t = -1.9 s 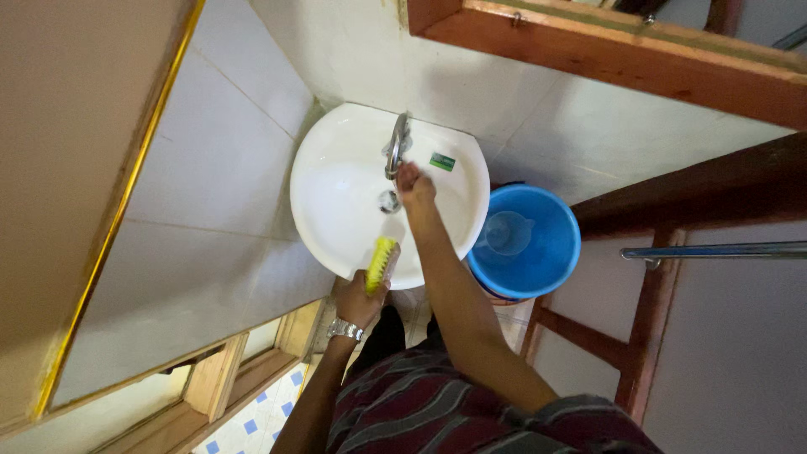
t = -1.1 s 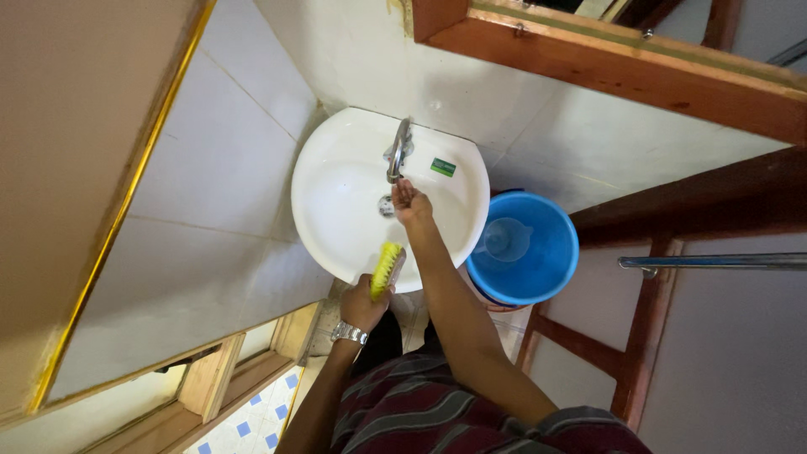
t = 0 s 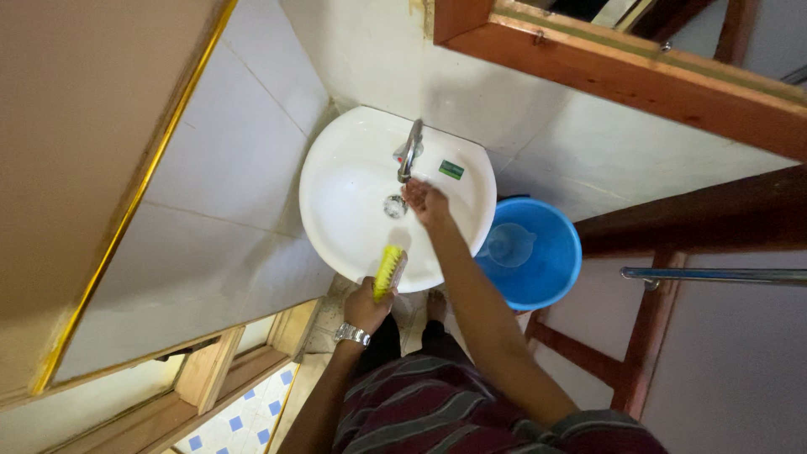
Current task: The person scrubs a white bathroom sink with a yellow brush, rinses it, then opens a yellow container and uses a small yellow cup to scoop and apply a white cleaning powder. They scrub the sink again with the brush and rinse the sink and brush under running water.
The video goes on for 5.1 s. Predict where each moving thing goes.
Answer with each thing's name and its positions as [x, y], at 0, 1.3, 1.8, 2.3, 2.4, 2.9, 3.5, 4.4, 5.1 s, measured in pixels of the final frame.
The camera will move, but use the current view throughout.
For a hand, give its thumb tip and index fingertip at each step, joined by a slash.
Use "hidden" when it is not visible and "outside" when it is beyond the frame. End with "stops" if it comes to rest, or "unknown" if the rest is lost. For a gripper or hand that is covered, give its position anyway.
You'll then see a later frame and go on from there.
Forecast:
yellow scrub brush: [390, 271] [373, 270] [368, 270] [357, 266] [356, 267] [333, 268] [324, 268] [322, 295] [315, 290]
left hand: [394, 292]/[377, 285] [379, 289]/[362, 282] [374, 288]/[357, 276] [364, 285]/[344, 281] [360, 286]/[340, 281] [335, 286]/[317, 267] [330, 293]/[311, 280] [330, 315]/[312, 310] [324, 309]/[305, 307]
right hand: [425, 183]/[416, 180] [408, 180]/[405, 176] [418, 190]/[414, 182] [398, 168]/[394, 164] [375, 150]/[368, 148] [314, 134]/[317, 121] [313, 247]/[310, 244] [407, 175]/[400, 175] [408, 183]/[404, 184]

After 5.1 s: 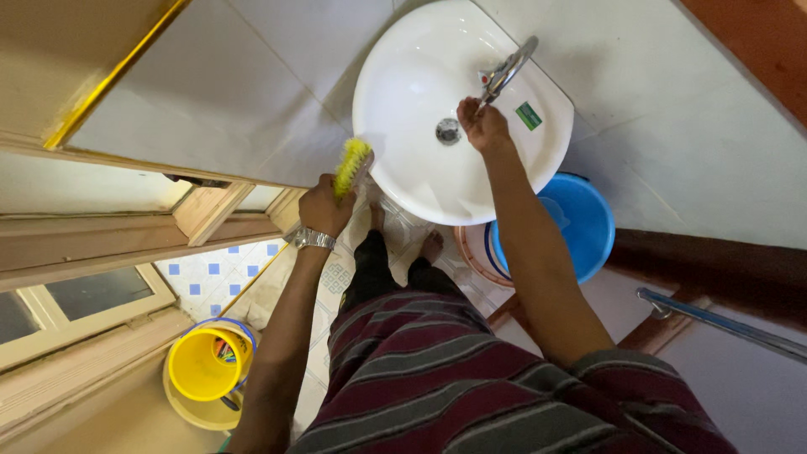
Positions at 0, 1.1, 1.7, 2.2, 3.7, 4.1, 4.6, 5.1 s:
yellow scrub brush: [352, 168] [382, 171] [387, 175] [373, 185] [369, 181] [409, 196] [418, 200] [412, 196]
left hand: [354, 191]/[336, 181] [378, 195]/[361, 184] [382, 197]/[366, 187] [371, 206]/[354, 196] [369, 201]/[352, 191] [400, 215]/[385, 204] [410, 219]/[392, 208] [407, 215]/[388, 201]
right hand: [476, 105]/[473, 104] [478, 119]/[472, 126] [493, 131]/[486, 138] [476, 145]/[473, 165] [485, 83]/[485, 103] [462, 97]/[460, 108] [469, 131]/[455, 131] [466, 107]/[456, 107]

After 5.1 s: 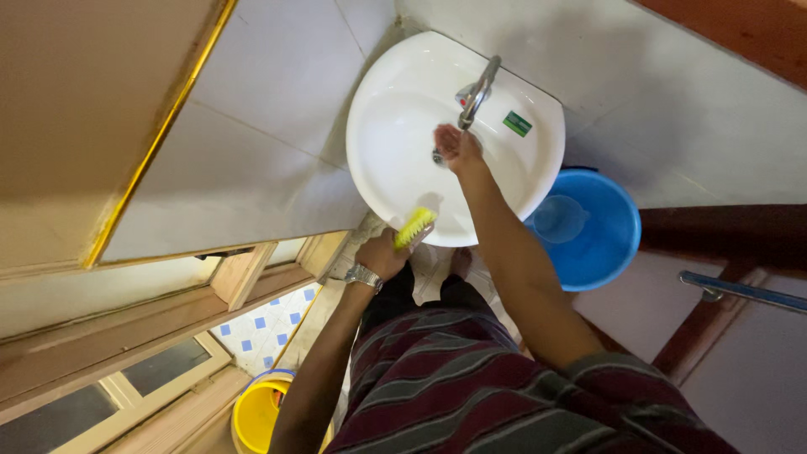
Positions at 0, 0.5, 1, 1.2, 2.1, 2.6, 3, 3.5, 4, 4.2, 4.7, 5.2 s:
yellow scrub brush: [414, 228] [428, 223] [424, 233] [421, 229] [422, 227] [421, 225] [424, 226] [446, 219] [457, 223] [448, 224] [452, 215] [461, 167]
left hand: [412, 249]/[392, 238] [424, 242]/[406, 234] [421, 251]/[401, 235] [418, 251]/[399, 235] [420, 246]/[400, 235] [419, 243]/[399, 234] [423, 242]/[403, 235] [440, 241]/[423, 228] [451, 243]/[434, 229] [443, 246]/[426, 233] [443, 236]/[429, 225] [452, 188]/[437, 175]
right hand: [455, 123]/[445, 126] [495, 162]/[489, 159] [475, 120]/[473, 113] [483, 122]/[481, 111] [469, 116]/[463, 107] [510, 100]/[506, 97] [485, 127]/[472, 129] [492, 135]/[483, 133] [482, 127]/[468, 130] [479, 126]/[471, 129] [540, 138]/[541, 105] [504, 209]/[505, 188]

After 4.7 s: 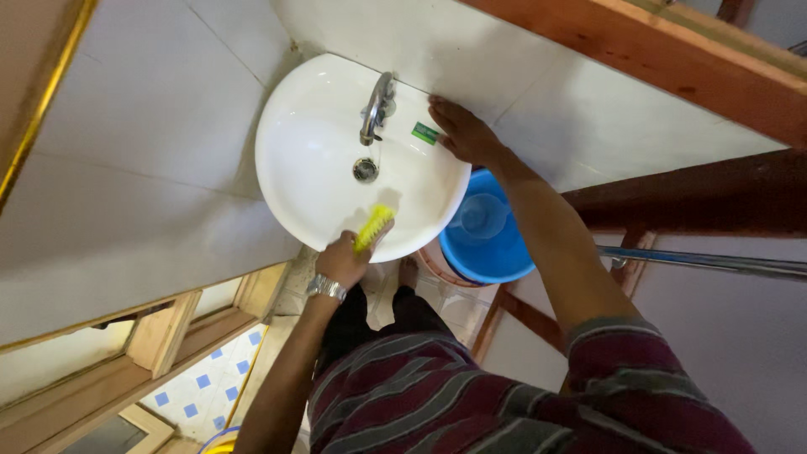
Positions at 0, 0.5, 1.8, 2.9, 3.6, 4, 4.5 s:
yellow scrub brush: [373, 228] [374, 180] [373, 183] [400, 198] [422, 123] [421, 109] [420, 119]
left hand: [368, 251]/[354, 242] [368, 202]/[354, 192] [347, 133]/[354, 128] [376, 149]/[368, 137] [374, 93]/[383, 109] [380, 121]/[375, 93] [378, 108]/[371, 87]
right hand: [442, 140]/[435, 109] [426, 212]/[423, 192] [359, 131]/[355, 128] [404, 165]/[394, 173] [419, 137]/[425, 122] [419, 116]/[422, 103] [399, 161]/[400, 144]

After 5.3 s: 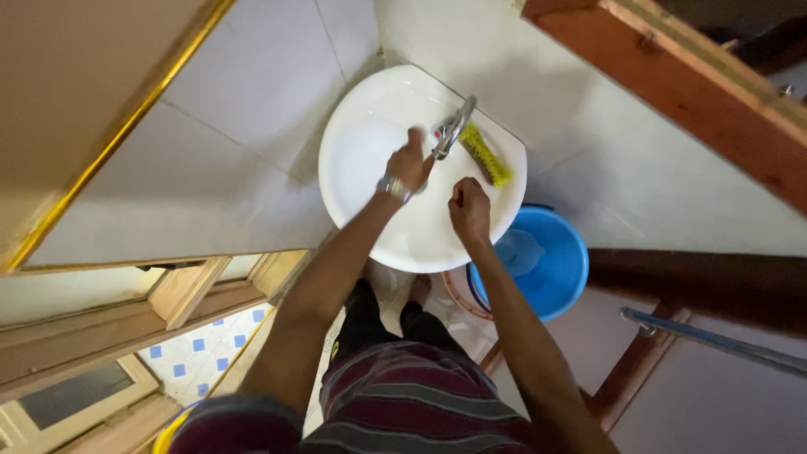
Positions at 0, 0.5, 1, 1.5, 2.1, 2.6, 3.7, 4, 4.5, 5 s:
round yellow container lid: hidden hidden hidden hidden hidden hidden outside outside outside [6, 333]
left hand: [426, 156]/[419, 136] [406, 218]/[415, 197] [412, 246]/[407, 219] [406, 221]/[404, 214] [386, 255]/[378, 217] outside outside outside outside outside
right hand: [452, 200]/[457, 196] [429, 217]/[435, 200] [423, 230]/[429, 201] [442, 229]/[448, 224] [412, 242]/[414, 207] [155, 316]/[143, 250] outside outside outside [52, 305]/[18, 278]

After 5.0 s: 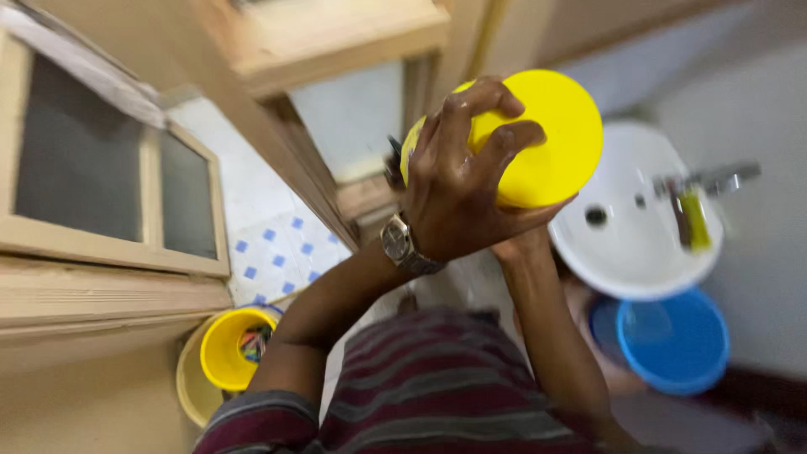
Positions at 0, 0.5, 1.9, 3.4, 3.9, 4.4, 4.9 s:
yellow cleaning powder container: [473, 151] [621, 305] [656, 325] [707, 299] [667, 293] [681, 272] [678, 277]
round yellow container lid: [532, 137] [675, 283] [733, 300] [601, 245] [628, 224] stops
left hand: [565, 187]/[531, 127] [652, 314]/[646, 267] [693, 301]/[696, 287] [585, 249]/[575, 238] [626, 260]/[615, 272] [633, 250]/[647, 268] [629, 259]/[654, 283]
right hand: [541, 140]/[502, 109] [638, 300]/[602, 266] [693, 336]/[665, 320] [698, 319]/[710, 319] [700, 296]/[713, 297] [701, 250]/[713, 249] [686, 242]/[698, 241]

